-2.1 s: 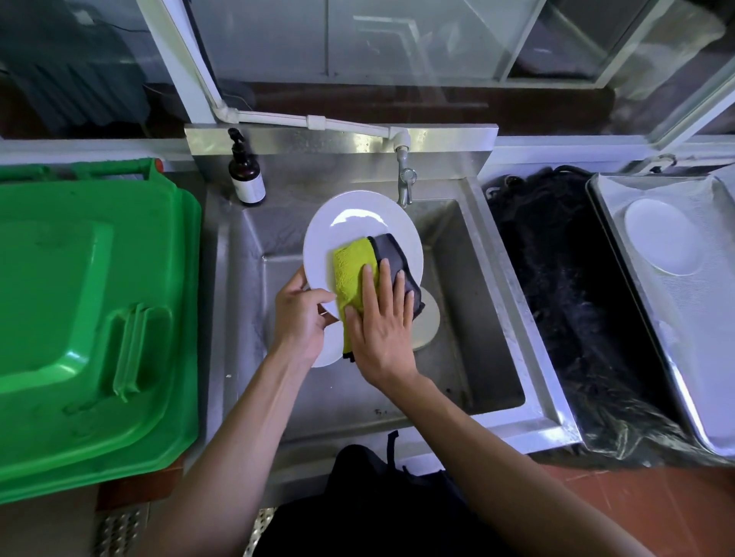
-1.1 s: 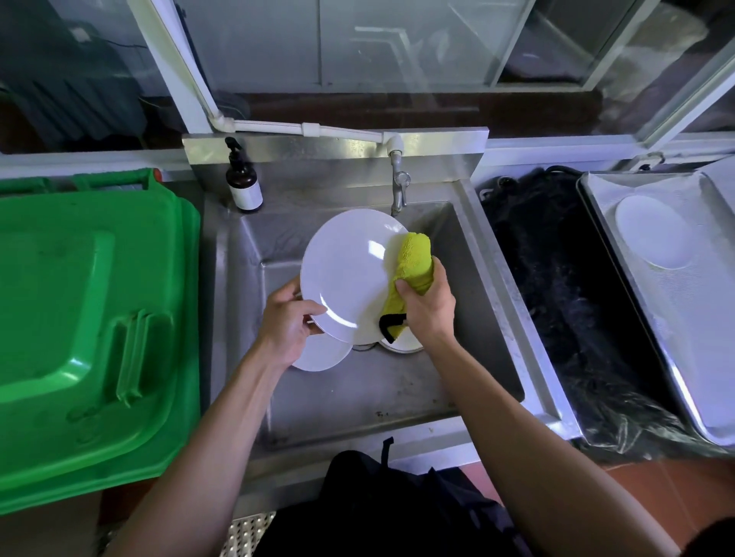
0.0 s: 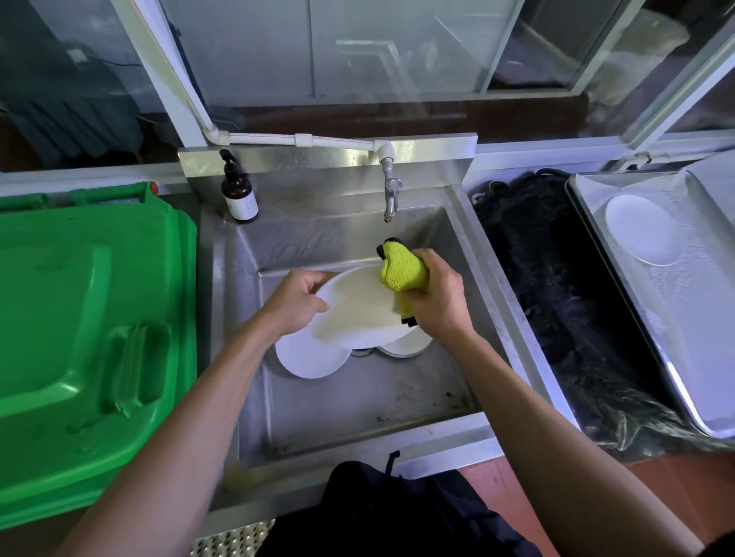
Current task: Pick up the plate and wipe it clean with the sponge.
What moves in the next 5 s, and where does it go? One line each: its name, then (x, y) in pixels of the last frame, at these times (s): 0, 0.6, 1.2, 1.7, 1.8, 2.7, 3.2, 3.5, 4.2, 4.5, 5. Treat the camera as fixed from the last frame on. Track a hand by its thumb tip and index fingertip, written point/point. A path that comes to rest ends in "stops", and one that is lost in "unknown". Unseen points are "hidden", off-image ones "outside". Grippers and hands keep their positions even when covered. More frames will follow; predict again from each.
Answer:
white plate: (363, 307) (373, 293) (357, 285) (351, 283) (352, 286) (344, 277) (349, 276) (354, 283) (374, 307) (379, 318) (379, 323)
yellow and gray sponge cloth: (403, 274) (406, 279) (399, 303) (383, 286) (379, 288) (362, 291) (380, 288) (391, 283) (384, 264) (361, 269) (345, 278)
left hand: (323, 311)/(350, 285) (328, 273)/(358, 305) (336, 288)/(344, 282) (339, 300)/(342, 285) (338, 301)/(341, 286) (331, 296)/(336, 281) (336, 300)/(343, 284) (340, 310)/(344, 294) (350, 332)/(360, 316) (357, 331)/(367, 318) (357, 329)/(367, 314)
right hand: (407, 292)/(406, 264) (431, 298)/(418, 264) (427, 318)/(414, 286) (380, 303)/(392, 264) (377, 297)/(386, 264) (357, 311)/(362, 282) (378, 295)/(384, 270) (393, 282)/(403, 254) (391, 256)/(389, 230) (366, 278)/(357, 249) (350, 287)/(338, 261)

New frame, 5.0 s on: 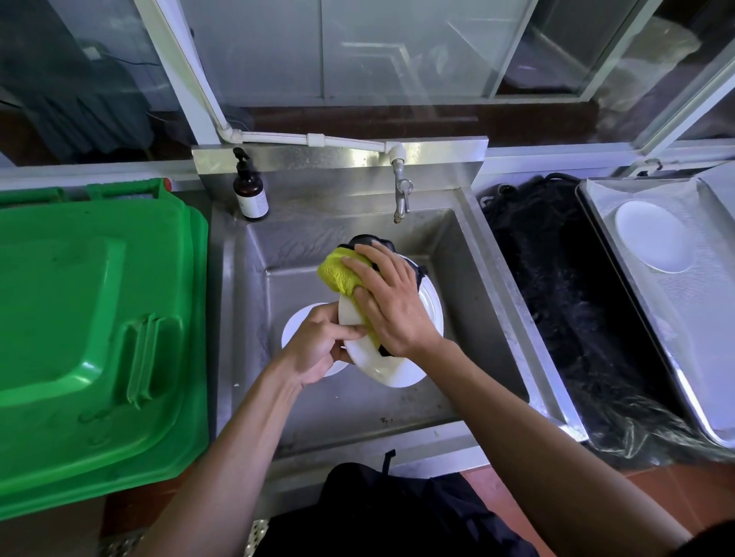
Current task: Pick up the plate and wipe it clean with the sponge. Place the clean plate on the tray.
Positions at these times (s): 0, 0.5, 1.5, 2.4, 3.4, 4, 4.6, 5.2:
white plate: (390, 322) (388, 310) (389, 262) (416, 283) (493, 282) (604, 252) (668, 249) (668, 250)
yellow and gray sponge cloth: (357, 276) (392, 265) (406, 275) (459, 281) (535, 266) (692, 279) outside outside
left hand: (368, 327)/(378, 313) (367, 329)/(372, 313) (379, 284)/(388, 269) (401, 304)/(409, 289) (500, 294)/(510, 287) (606, 262)/(627, 256) (678, 261)/(701, 257) (669, 262)/(692, 260)
right hand: (363, 285)/(351, 259) (401, 253)/(397, 232) (399, 286)/(410, 261) (457, 278)/(471, 256) (540, 282)/(550, 250) (692, 295)/(711, 266) outside outside

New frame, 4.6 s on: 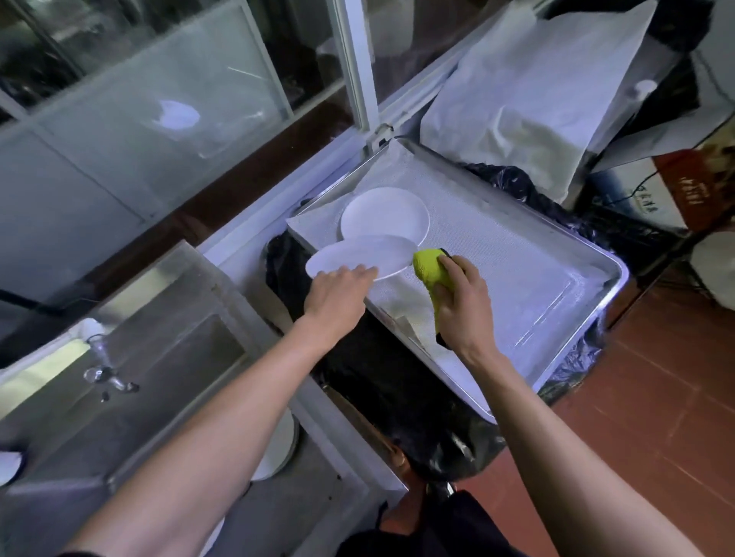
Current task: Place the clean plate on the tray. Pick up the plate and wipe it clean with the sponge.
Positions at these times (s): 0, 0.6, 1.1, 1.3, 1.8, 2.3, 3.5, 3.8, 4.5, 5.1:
white plate: (361, 258) (391, 236) (387, 224) stops
yellow and gray sponge cloth: (434, 276) (447, 266) (440, 262) (435, 256) (435, 253) (409, 252) (167, 459) (179, 456) (227, 435) (242, 437)
left hand: (344, 288)/(371, 263) (375, 265)/(400, 242) (378, 265)/(397, 235) (369, 263)/(395, 234) (377, 262)/(391, 241) (363, 273)/(374, 267) (146, 513)/(158, 492) (152, 506)/(158, 493) (231, 472)/(226, 472) (245, 466)/(236, 469)
right hand: (437, 286)/(441, 259) (452, 280)/(455, 252) (449, 276)/(449, 252) (443, 271)/(444, 247) (442, 268)/(441, 244) (417, 264)/(411, 240) (172, 462)/(162, 438) (185, 460)/(178, 437) (227, 435)/(223, 419) (241, 436)/(239, 420)

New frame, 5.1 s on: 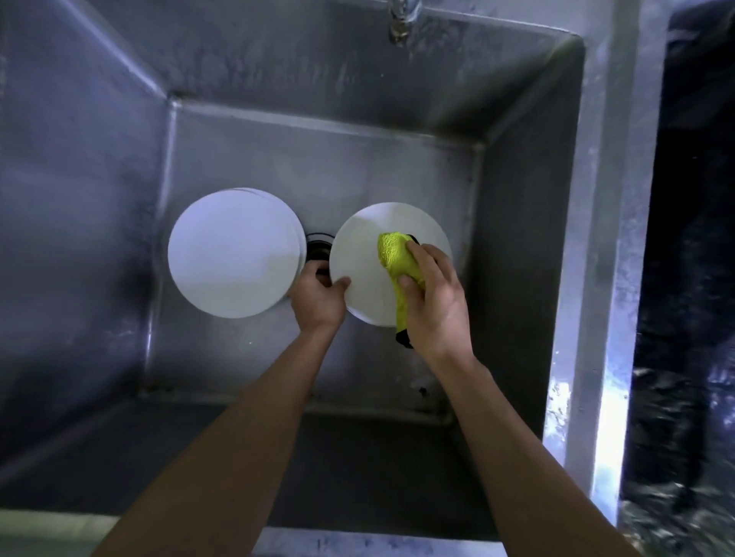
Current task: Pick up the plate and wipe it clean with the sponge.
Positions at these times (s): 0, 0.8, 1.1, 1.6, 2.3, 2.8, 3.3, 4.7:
yellow and gray sponge cloth: (401, 271) (403, 320) (396, 336) (365, 380) (299, 372) (45, 462) outside (5, 478)
white plate: (390, 264) (367, 281) (344, 303) (305, 333) (280, 389) (148, 466) outside outside
left hand: (347, 279)/(333, 268) (322, 304)/(314, 300) (311, 338)/(312, 303) (266, 381)/(281, 334) (181, 463)/(202, 380) (8, 544)/(44, 453) outside outside
right hand: (405, 274)/(413, 243) (407, 324)/(414, 289) (405, 347)/(410, 303) (381, 403)/(375, 343) (284, 435)/(265, 344) (67, 547)/outside outside outside/(0, 415)

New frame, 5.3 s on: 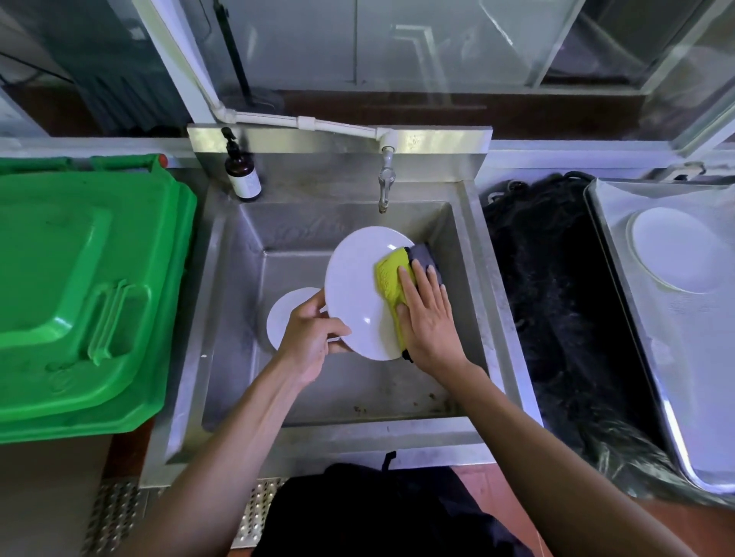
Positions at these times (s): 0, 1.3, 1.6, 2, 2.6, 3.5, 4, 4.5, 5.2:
yellow and gray sponge cloth: (405, 285) (433, 281) (425, 301) (449, 303) (462, 291) (456, 282) (475, 277) (469, 280) (450, 301)
white plate: (380, 293) (426, 297) (424, 284) (421, 287) (419, 294) (420, 317) (436, 298) (431, 291) (412, 283)
left hand: (349, 333)/(355, 299) (402, 344)/(404, 311) (402, 337)/(406, 298) (401, 341)/(397, 303) (397, 347)/(394, 318) (374, 326)/(409, 301) (393, 316)/(413, 297) (395, 278)/(406, 306) (380, 285)/(387, 278)
right hand: (404, 301)/(406, 268) (424, 297)/(421, 262) (416, 327)/(412, 288) (442, 320)/(452, 285) (457, 292)/(479, 262) (454, 296)/(457, 256) (489, 295)/(478, 259) (492, 294)/(478, 267) (476, 321)/(455, 283)

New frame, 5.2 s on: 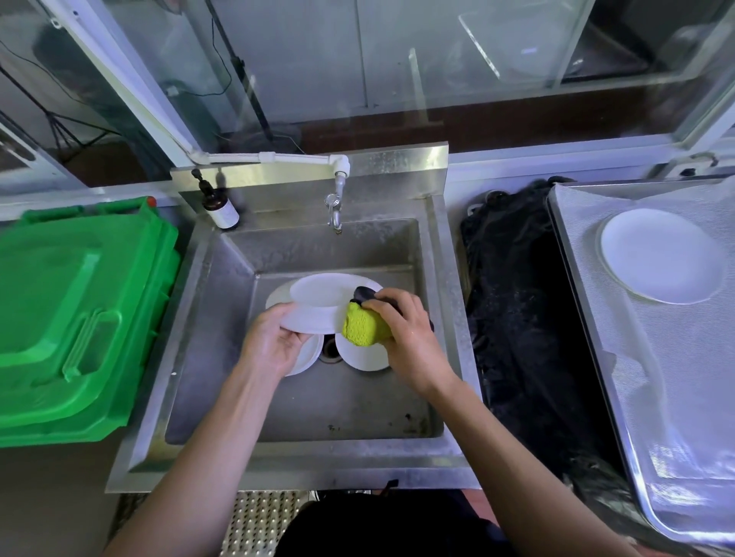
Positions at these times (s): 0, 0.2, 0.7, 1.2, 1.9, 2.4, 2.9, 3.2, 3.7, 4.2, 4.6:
yellow and gray sponge cloth: (366, 320) (370, 319) (349, 306) (343, 306) (377, 309) (383, 290) (351, 280) (342, 294) (344, 284) (370, 292) (343, 311)
white plate: (327, 303) (323, 304) (333, 303) (334, 296) (335, 295) (348, 315) (358, 332) (360, 333) (363, 341) (351, 325) (332, 308)
left hand: (298, 307)/(303, 300) (299, 305)/(305, 297) (314, 308)/(322, 296) (313, 304)/(324, 296) (326, 317)/(330, 297) (332, 338)/(340, 314) (339, 348)/(347, 327) (338, 346)/(348, 328) (342, 352)/(350, 336) (337, 346)/(341, 328) (321, 331)/(325, 311)
right hand: (396, 340)/(368, 302) (375, 339)/(368, 297) (354, 327)/(349, 291) (333, 320)/(337, 291) (378, 307)/(388, 283) (387, 288)/(389, 261) (353, 295)/(348, 264) (338, 312)/(327, 282) (346, 292)/(337, 267) (373, 299)/(380, 267) (336, 325)/(344, 294)

